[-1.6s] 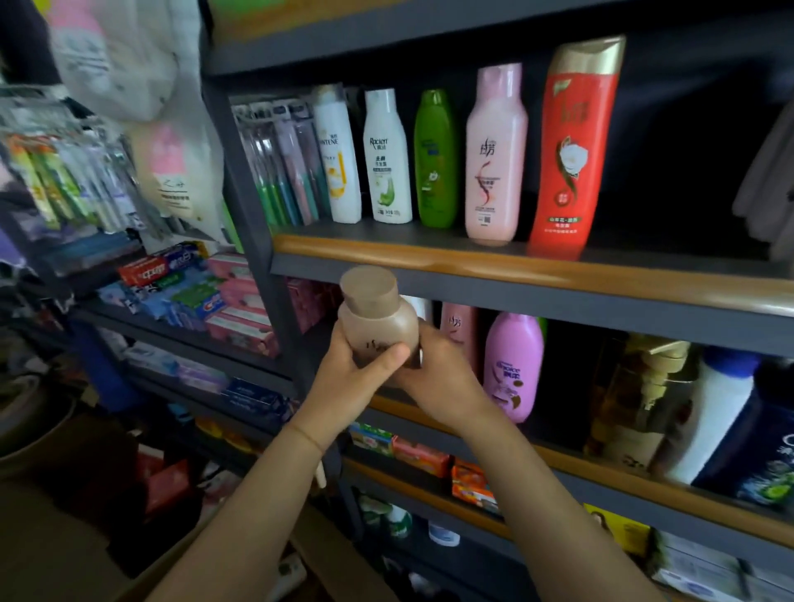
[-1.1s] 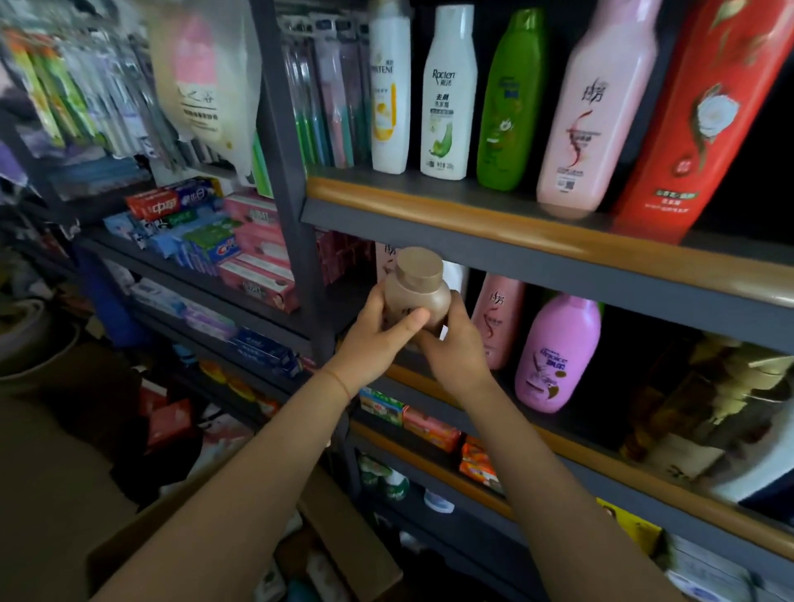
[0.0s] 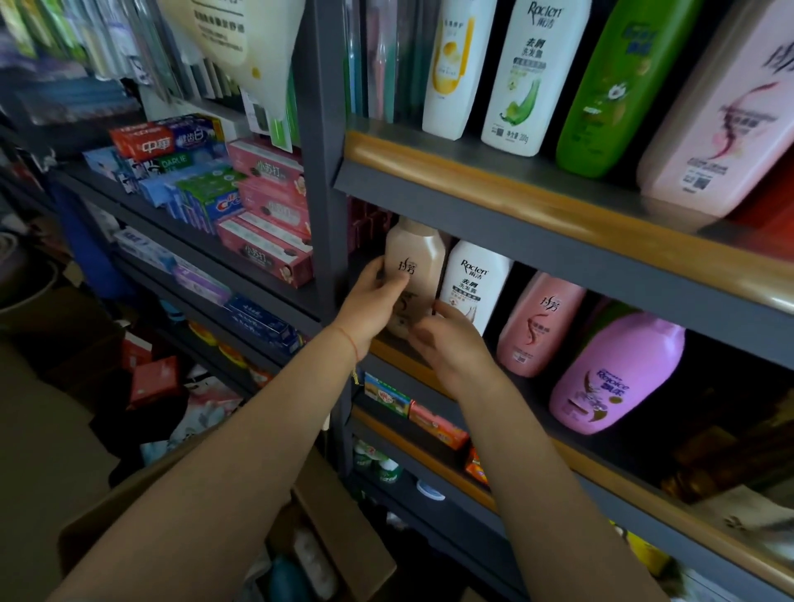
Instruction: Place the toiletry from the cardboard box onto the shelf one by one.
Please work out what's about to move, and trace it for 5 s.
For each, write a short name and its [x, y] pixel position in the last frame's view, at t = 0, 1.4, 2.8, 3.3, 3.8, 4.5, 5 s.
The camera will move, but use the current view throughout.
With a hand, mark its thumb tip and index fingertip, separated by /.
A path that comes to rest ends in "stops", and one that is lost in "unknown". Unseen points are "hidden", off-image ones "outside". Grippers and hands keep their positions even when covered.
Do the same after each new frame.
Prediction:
turquoise shampoo bottle: hidden outside [201, 570] [244, 479] [640, 442] [668, 423] [646, 394]
left hand: [411, 272]/[397, 255] outside/[67, 595] [146, 585]/[97, 561] [244, 427]/[276, 428] [543, 379]/[571, 382] [544, 442]/[546, 420] [598, 429]/[575, 374]
right hand: [415, 329]/[415, 302] [265, 577]/[273, 577] [204, 566]/[202, 569] unknown

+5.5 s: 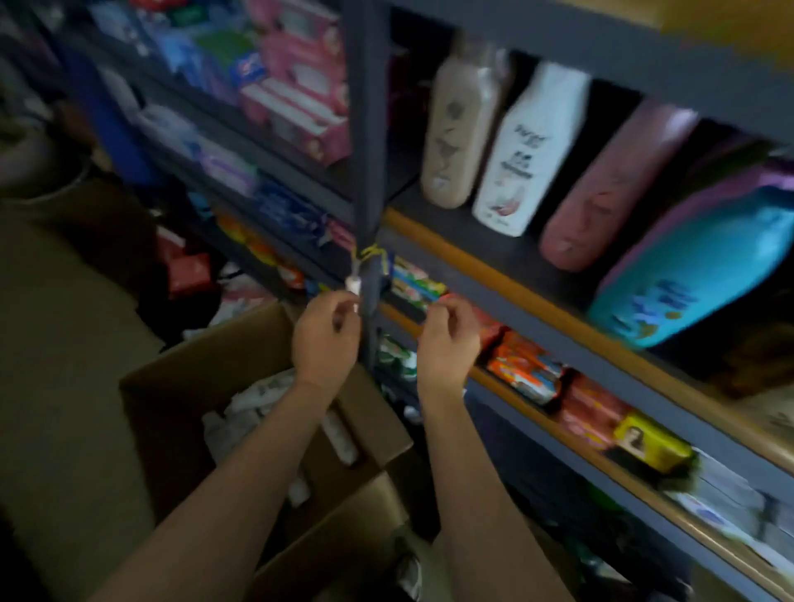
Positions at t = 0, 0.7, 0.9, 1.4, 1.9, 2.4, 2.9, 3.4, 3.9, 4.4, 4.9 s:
large white Rocien bottle with green motif: [267, 392] [263, 387] [266, 391] [263, 407] [239, 321] [348, 1] outside [525, 187] [508, 194] [503, 191] [516, 186]
left hand: [350, 307]/[357, 299] [181, 388]/[143, 355] [191, 382]/[157, 350] [196, 380]/[155, 345] [228, 319]/[220, 300] outside outside [509, 232]/[512, 188] [505, 183]/[512, 159] [506, 166]/[507, 152] [514, 164]/[512, 157]
right hand: [439, 312]/[430, 319] [265, 395]/[272, 379] [265, 405]/[267, 379] [259, 425]/[260, 388] [183, 310]/[220, 299] outside outside [518, 222]/[563, 124] [499, 199]/[534, 165] [496, 182]/[545, 165] [520, 187]/[553, 176]

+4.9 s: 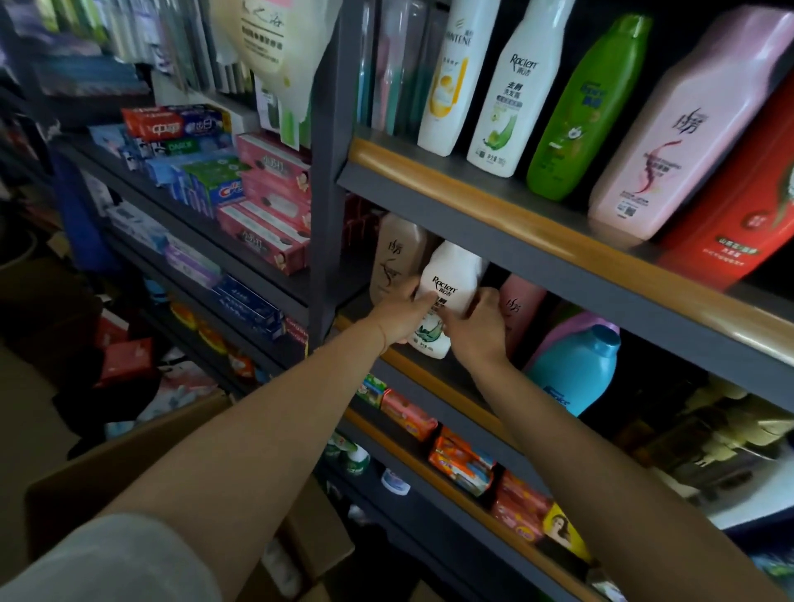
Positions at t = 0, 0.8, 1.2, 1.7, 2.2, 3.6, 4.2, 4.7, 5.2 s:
small white Rocien bottle with red motif: [150, 535] [150, 535] [150, 535] [155, 533] [139, 517] [582, 63] [511, 93] [531, 58] [531, 58]
left hand: [435, 290]/[435, 283] [92, 565]/[83, 543] [90, 518]/[67, 472] [78, 510]/[57, 466] [90, 525]/[82, 477] [433, 202]/[453, 140] [429, 203]/[455, 143] [392, 227]/[401, 141] [50, 568]/outside
right hand: [441, 306]/[466, 298] [212, 510]/[213, 518] [204, 511]/[210, 515] [155, 558]/[171, 552] [139, 514]/[143, 512] [539, 113]/[581, 39] [499, 94]/[528, 83] [482, 82]/[494, 85] [185, 489]/[194, 500]

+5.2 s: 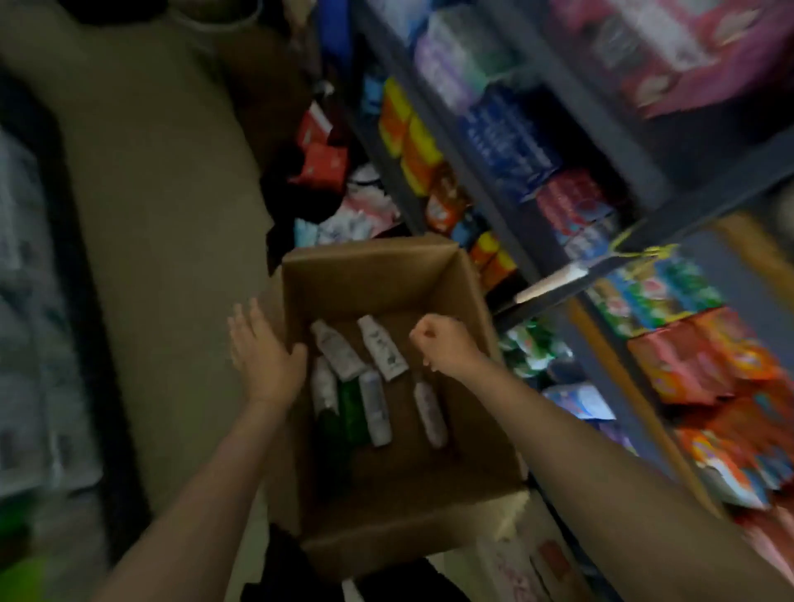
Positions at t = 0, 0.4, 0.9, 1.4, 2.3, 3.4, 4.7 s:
left hand: [301, 347]/[252, 306] [310, 305]/[287, 279] [304, 301]/[286, 280] [301, 304]/[288, 286] unknown
right hand: [414, 333]/[419, 347] [347, 357]/[361, 350] [332, 369]/[346, 358] [319, 360]/[329, 358] outside unknown

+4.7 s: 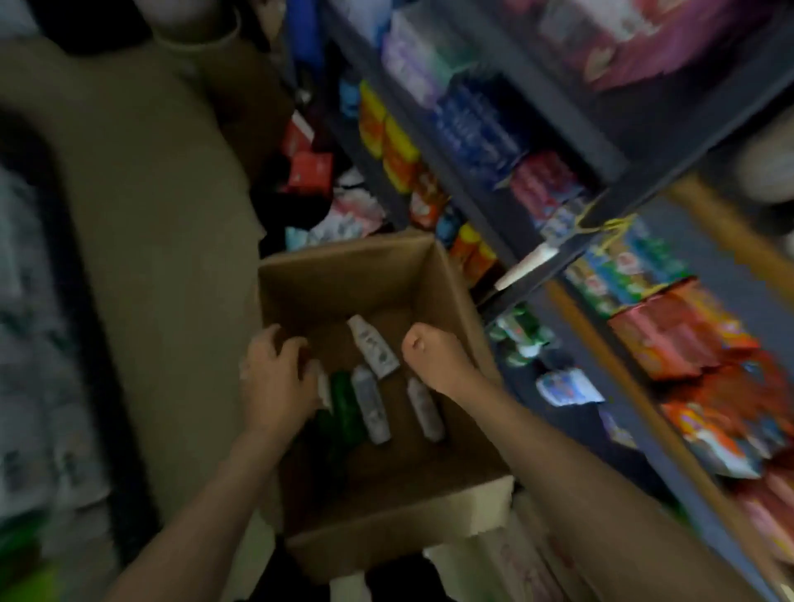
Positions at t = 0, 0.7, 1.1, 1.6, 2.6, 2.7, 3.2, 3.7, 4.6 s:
small white Rocien bottle with green motif: [373, 346] [374, 347] [373, 344] [398, 294] hidden hidden hidden hidden hidden
left hand: [305, 373]/[301, 348] [351, 298]/[307, 244] [347, 300]/[305, 248] [374, 257]/[375, 280] unknown
right hand: [407, 345]/[408, 354] [374, 352]/[387, 345] [365, 354]/[378, 346] [430, 264]/[383, 296] unknown

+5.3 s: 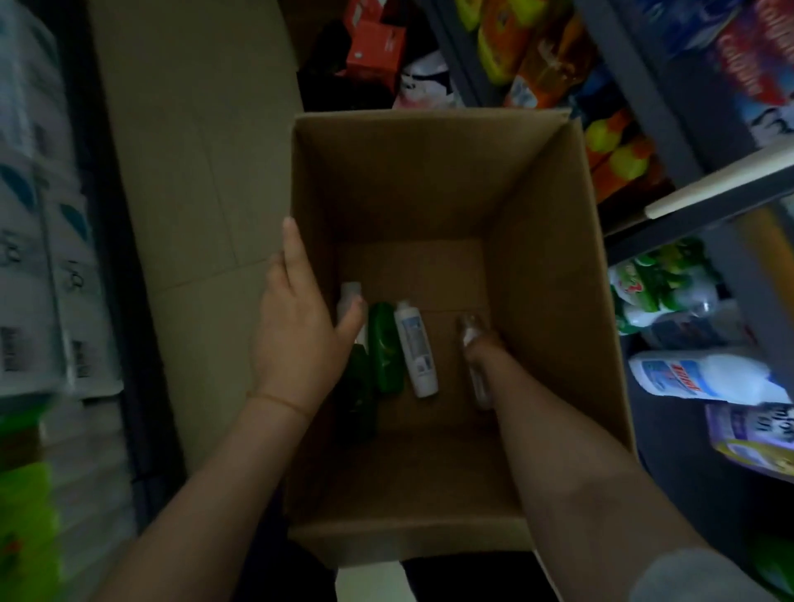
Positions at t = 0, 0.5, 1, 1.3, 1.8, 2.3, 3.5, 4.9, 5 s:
small beige shampoo bottle: [476, 362] [429, 349] hidden hidden hidden hidden hidden hidden hidden
left hand: [363, 293]/[280, 216] [345, 302]/[281, 224] unknown
right hand: [468, 310]/[482, 341] [414, 337]/[422, 328] unknown

